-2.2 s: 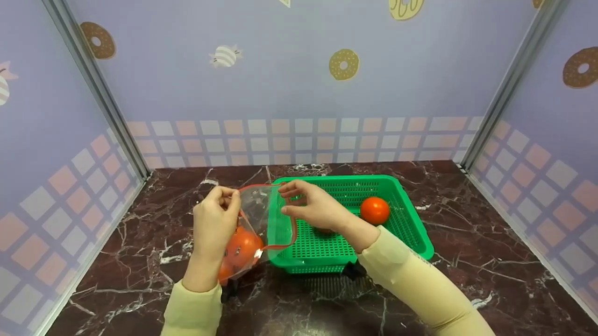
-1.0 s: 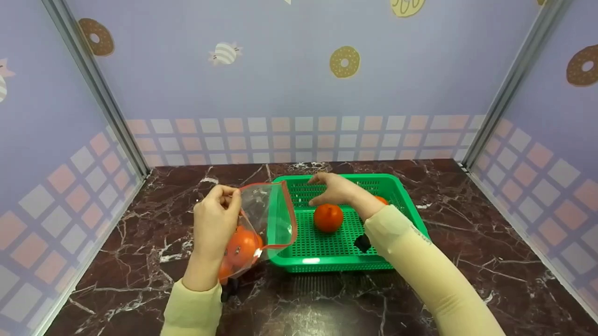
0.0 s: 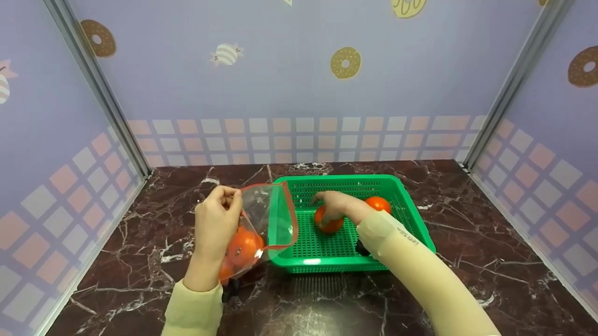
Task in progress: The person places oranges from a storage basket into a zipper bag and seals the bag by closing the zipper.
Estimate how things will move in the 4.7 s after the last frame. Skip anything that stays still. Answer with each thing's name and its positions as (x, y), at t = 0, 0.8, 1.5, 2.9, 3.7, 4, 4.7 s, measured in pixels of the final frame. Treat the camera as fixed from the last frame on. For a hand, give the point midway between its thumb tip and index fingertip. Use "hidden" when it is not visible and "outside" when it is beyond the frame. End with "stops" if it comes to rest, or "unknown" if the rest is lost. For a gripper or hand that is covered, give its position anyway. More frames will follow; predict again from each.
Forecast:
orange: (328, 219) (324, 214) (322, 190) (275, 214) (257, 232) (255, 233) hidden
right hand: (313, 211) (312, 205) (315, 179) (268, 203) (271, 217) (268, 233) (288, 231)

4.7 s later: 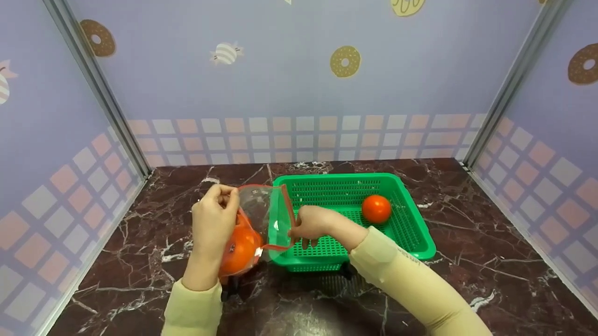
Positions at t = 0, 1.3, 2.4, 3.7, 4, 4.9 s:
orange: (377, 209) (377, 209) (377, 209) (369, 209) (359, 201) (332, 188)
right hand: (289, 230) (294, 203) (345, 187) (355, 203) (345, 194) (321, 178)

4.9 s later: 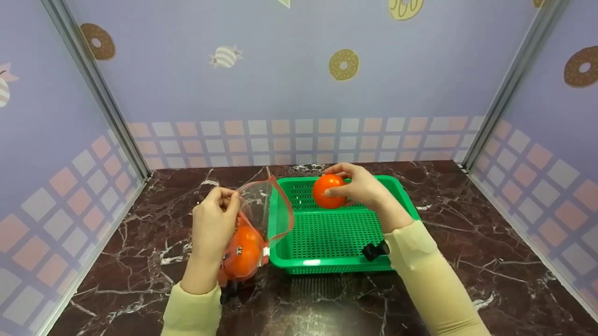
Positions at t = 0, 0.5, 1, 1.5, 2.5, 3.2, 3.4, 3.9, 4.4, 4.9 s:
clear zipper bag with red seal: (252, 228) (252, 228) (251, 229) (249, 230) (239, 225) (230, 221) (230, 222) (203, 219) (199, 211) (207, 215)
orange: (330, 191) (292, 205) (274, 214) (249, 219) (229, 212) (223, 208) (223, 208) (211, 216) (219, 202) (223, 208)
left hand: (235, 191) (235, 191) (235, 190) (234, 190) (212, 184) (199, 197) (206, 223) (163, 178) (133, 177) (140, 173)
right hand: (320, 181) (285, 195) (264, 208) (272, 201) (262, 197) (242, 175) (242, 176) (254, 168) (253, 161) (264, 171)

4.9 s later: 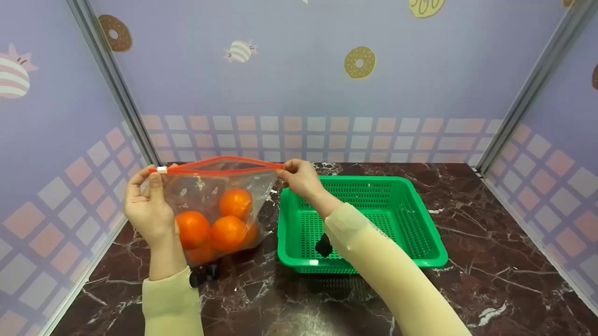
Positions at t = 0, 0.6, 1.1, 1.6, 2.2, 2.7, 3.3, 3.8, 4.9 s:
clear zipper bag with red seal: (218, 210) (225, 214) (228, 215) (223, 214) (217, 213) (216, 213) (215, 214) (225, 216) (231, 215)
left hand: (154, 166) (178, 164) (188, 165) (173, 165) (162, 166) (155, 168) (155, 168) (183, 167) (242, 214)
right hand: (275, 168) (211, 158) (196, 169) (216, 169) (244, 167) (265, 166) (272, 163) (227, 209) (254, 188)

